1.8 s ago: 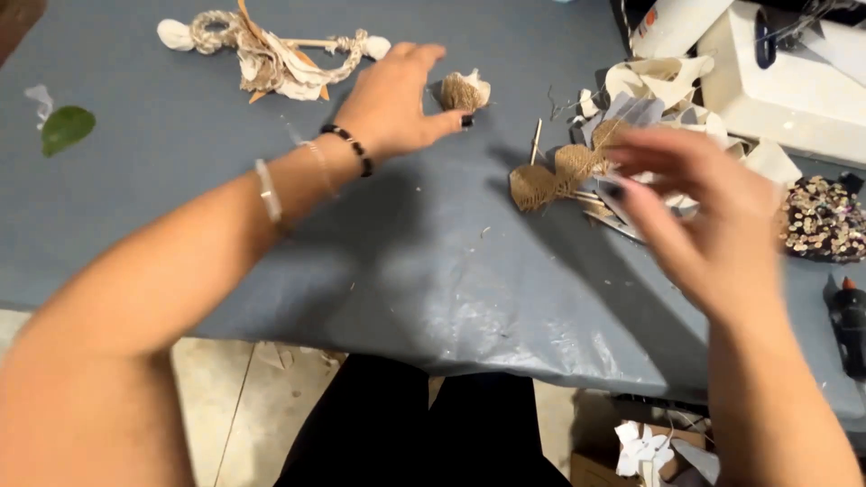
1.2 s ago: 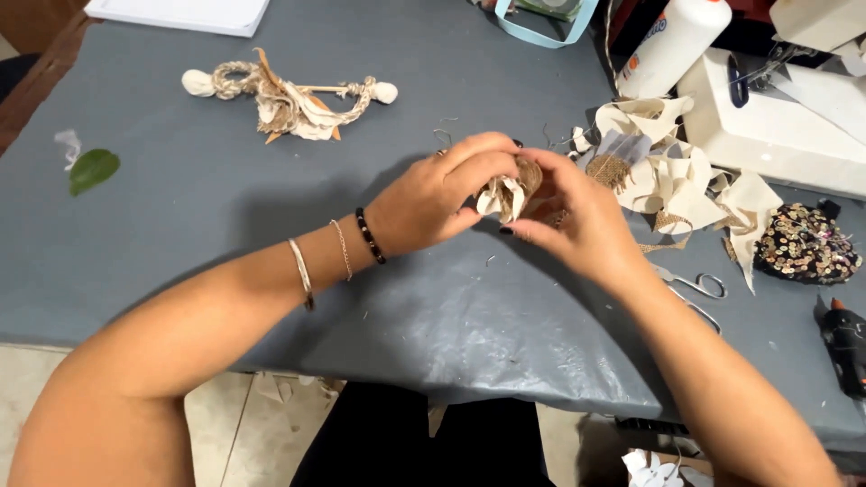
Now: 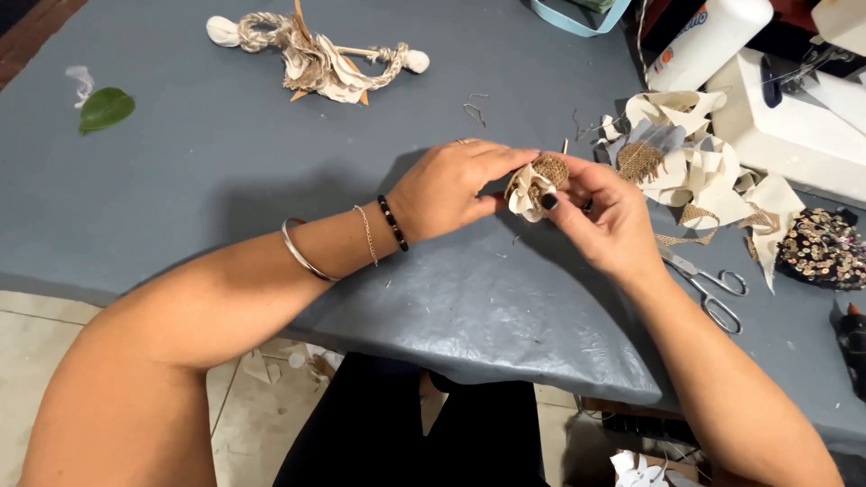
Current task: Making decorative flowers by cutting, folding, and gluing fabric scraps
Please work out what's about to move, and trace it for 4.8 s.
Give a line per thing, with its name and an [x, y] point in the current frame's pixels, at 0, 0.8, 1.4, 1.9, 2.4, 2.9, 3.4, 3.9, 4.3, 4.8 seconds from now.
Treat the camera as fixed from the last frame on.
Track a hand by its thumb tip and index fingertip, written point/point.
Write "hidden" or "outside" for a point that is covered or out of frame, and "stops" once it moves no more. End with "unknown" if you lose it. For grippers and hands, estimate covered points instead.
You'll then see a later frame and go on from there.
cream and burlap fabric flower: [536, 187] [527, 201] [503, 193] [411, 108] [474, 148] [479, 161] [476, 158] [474, 140] [480, 147] [481, 164]
left hand: [506, 200]/[535, 154] [504, 213]/[528, 171] [476, 186]/[511, 165] [385, 114]/[414, 88] [457, 171]/[466, 125] [463, 178]/[477, 138] [466, 182]/[483, 131] [480, 182]/[488, 112] [487, 172]/[491, 151] [464, 166]/[519, 119]
right hand: [544, 201]/[546, 153] [549, 207]/[548, 153] [525, 217]/[532, 161] [509, 223]/[504, 189] [493, 175]/[503, 157] [508, 167]/[510, 165] [518, 169]/[521, 165] [507, 185]/[522, 151] [511, 179]/[522, 153] [511, 181]/[508, 169]

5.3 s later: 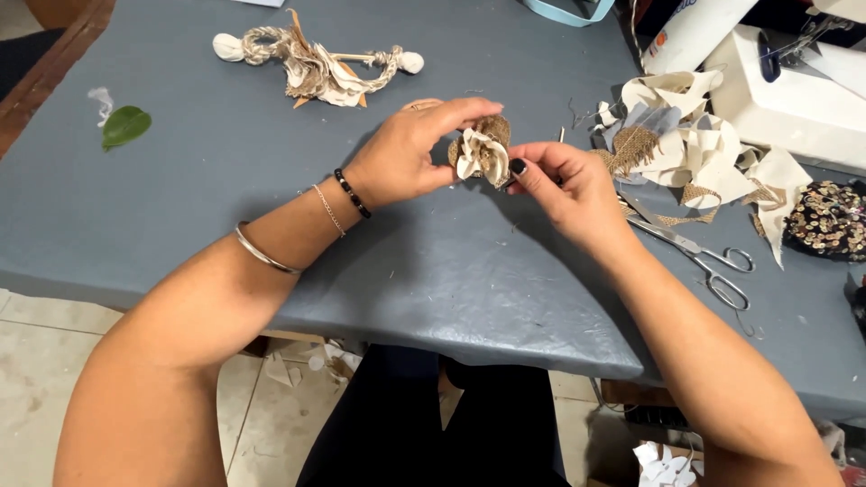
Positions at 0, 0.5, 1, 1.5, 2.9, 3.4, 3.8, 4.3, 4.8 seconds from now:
cream and burlap fabric flower: [482, 152] [484, 144] [507, 160] [495, 178] [504, 123] stops
left hand: [465, 166]/[496, 111] [477, 180]/[479, 111] [465, 173]/[488, 112] [471, 176]/[477, 161] [483, 96]/[490, 98] [497, 77]/[479, 77] [559, 319]/[503, 305] [296, 284]/[285, 284] [327, 379]/[319, 373]
right hand: [516, 167]/[504, 157] [517, 166]/[506, 161] [539, 149]/[526, 144] [523, 155]/[513, 149] [643, 125]/[632, 118] [650, 121]/[639, 107] [645, 116]/[639, 104] [640, 117]/[635, 100] [635, 116]/[631, 100]

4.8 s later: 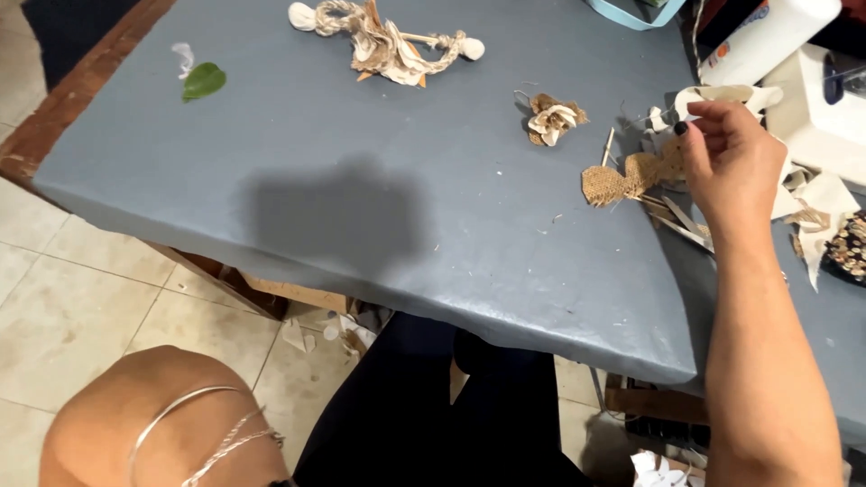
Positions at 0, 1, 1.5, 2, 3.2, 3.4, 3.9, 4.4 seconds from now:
cream and burlap fabric flower: [553, 119] [553, 119] [553, 119] [553, 119] [575, 74] [579, 69] [588, 91] [556, 135]
right hand: [692, 128]/[690, 112] [682, 130]/[685, 106] [674, 129]/[676, 105] [586, 132]/[588, 121] [665, 107]/[640, 108] [661, 111]/[637, 118] [665, 108]/[637, 113] [613, 154]/[603, 130]

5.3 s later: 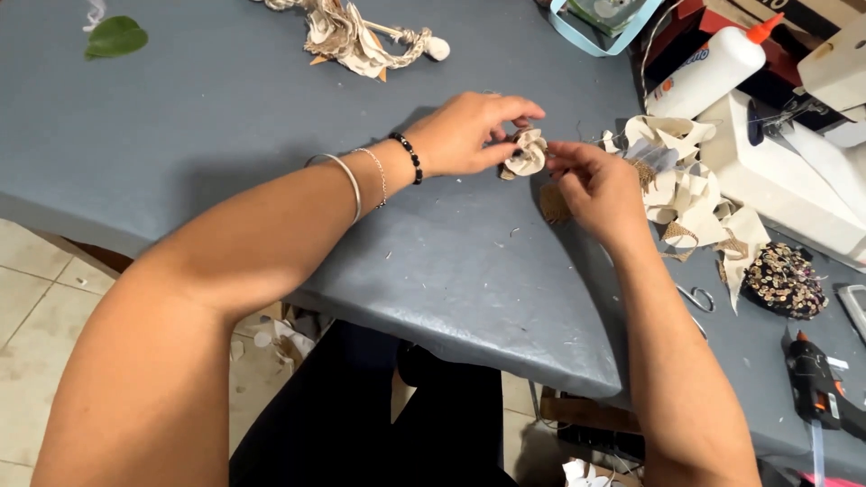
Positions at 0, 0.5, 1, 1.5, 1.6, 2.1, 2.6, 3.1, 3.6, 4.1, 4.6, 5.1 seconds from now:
scalloped burlap strip: [560, 202] [560, 202] [560, 202] [560, 202] [560, 202] [578, 223] [597, 246] [612, 237] [590, 221] stops
scalloped cream fabric strip: hidden hidden hidden hidden hidden hidden hidden [705, 195] [715, 195] [697, 201] [738, 167] [821, 201]
gray fabric scrap: [652, 156] [652, 156] [652, 156] [652, 156] [652, 156] [652, 156] [652, 156] [652, 156] [653, 169] [663, 150] [637, 157] [650, 175]
left hand: [510, 146]/[540, 118] [497, 123]/[525, 112] [492, 137]/[517, 119] [492, 109]/[517, 86] [521, 117]/[546, 99] [589, 196]/[597, 166] [575, 225]/[601, 206] [588, 212]/[610, 207] [624, 204]/[656, 176] [648, 133]/[655, 139] [615, 137]/[649, 119] [723, 270]/[770, 220]
right hand: [572, 179]/[547, 148] [585, 177]/[563, 162] [572, 183]/[547, 164] [729, 173]/[724, 148] [693, 196]/[692, 160] [635, 213]/[631, 198] [669, 271]/[668, 272] [685, 214]/[696, 203] [764, 193]/[767, 181] [756, 207]/[755, 190] [772, 149]/[779, 152] outside

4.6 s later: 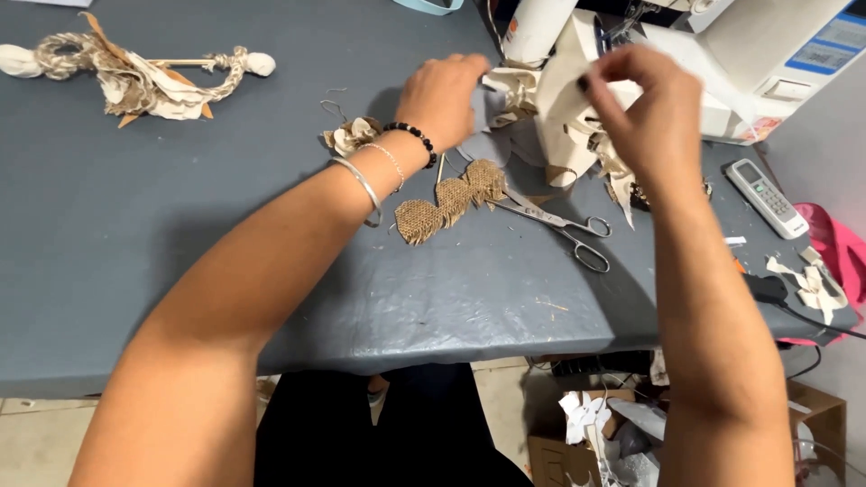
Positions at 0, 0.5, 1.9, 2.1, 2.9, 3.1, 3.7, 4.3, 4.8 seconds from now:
scalloped cream fabric strip: [568, 101] [626, 122] [486, 291] [479, 292] [472, 294] [477, 293] [500, 296] [502, 296] [586, 258]
gray fabric scrap: [490, 115] [494, 136] stops
small wooden stick: [441, 168] [441, 168] [441, 168] [428, 165] [492, 316] [511, 362] [625, 268] [568, 232] [568, 232]
left hand: [460, 102]/[485, 75] [572, 211]/[600, 150] [379, 351]/[409, 331] [382, 354]/[400, 338] [364, 293]/[361, 303] [437, 350]/[450, 331] [398, 350]/[409, 327] [376, 323]/[384, 340] [571, 315]/[570, 244]
right hand: [586, 77]/[592, 79] outside [587, 255]/[575, 241] [469, 172]/[439, 163] [544, 223]/[533, 212] [519, 380]/[528, 369] [644, 292]/[638, 282] [602, 309]/[606, 297] [618, 231]/[634, 227]

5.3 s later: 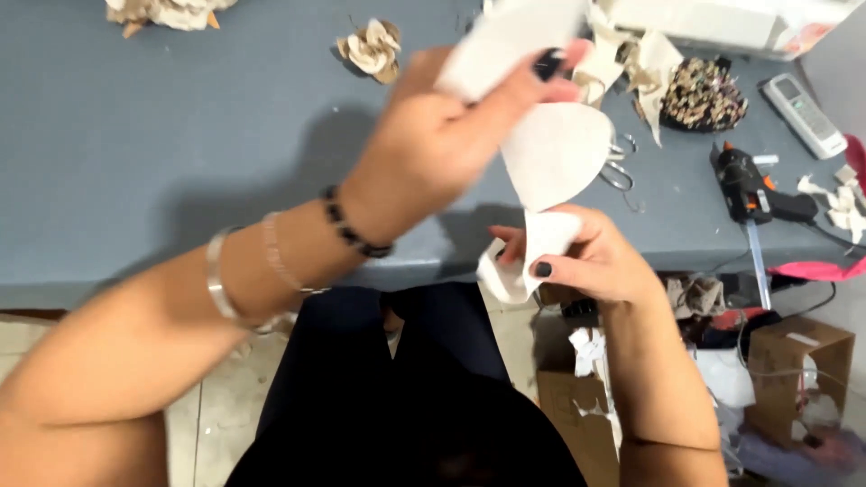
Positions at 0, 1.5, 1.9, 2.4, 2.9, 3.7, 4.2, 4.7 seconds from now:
scalloped cream fabric strip: [548, 152] [545, 224] [556, 222] [711, 230] [753, 231] [755, 189] [746, 188] [738, 189]
black hot glue gun: [743, 185] outside [817, 197] [850, 255] [790, 203] outside [812, 318] [762, 321]
left hand: [541, 83]/[583, 88] [617, 211]/[619, 191] [652, 180]/[643, 192] [774, 163]/[781, 159] [672, 340]/[661, 303] [713, 220]/[731, 196] [676, 217]/[718, 203] [686, 225]/[739, 220]
right hand: [546, 268]/[526, 244] [838, 174]/outside [797, 188]/[842, 174] [813, 243]/[856, 237] [766, 221]/[804, 201] [856, 174]/outside [791, 325]/[824, 286] [738, 314]/[760, 299]

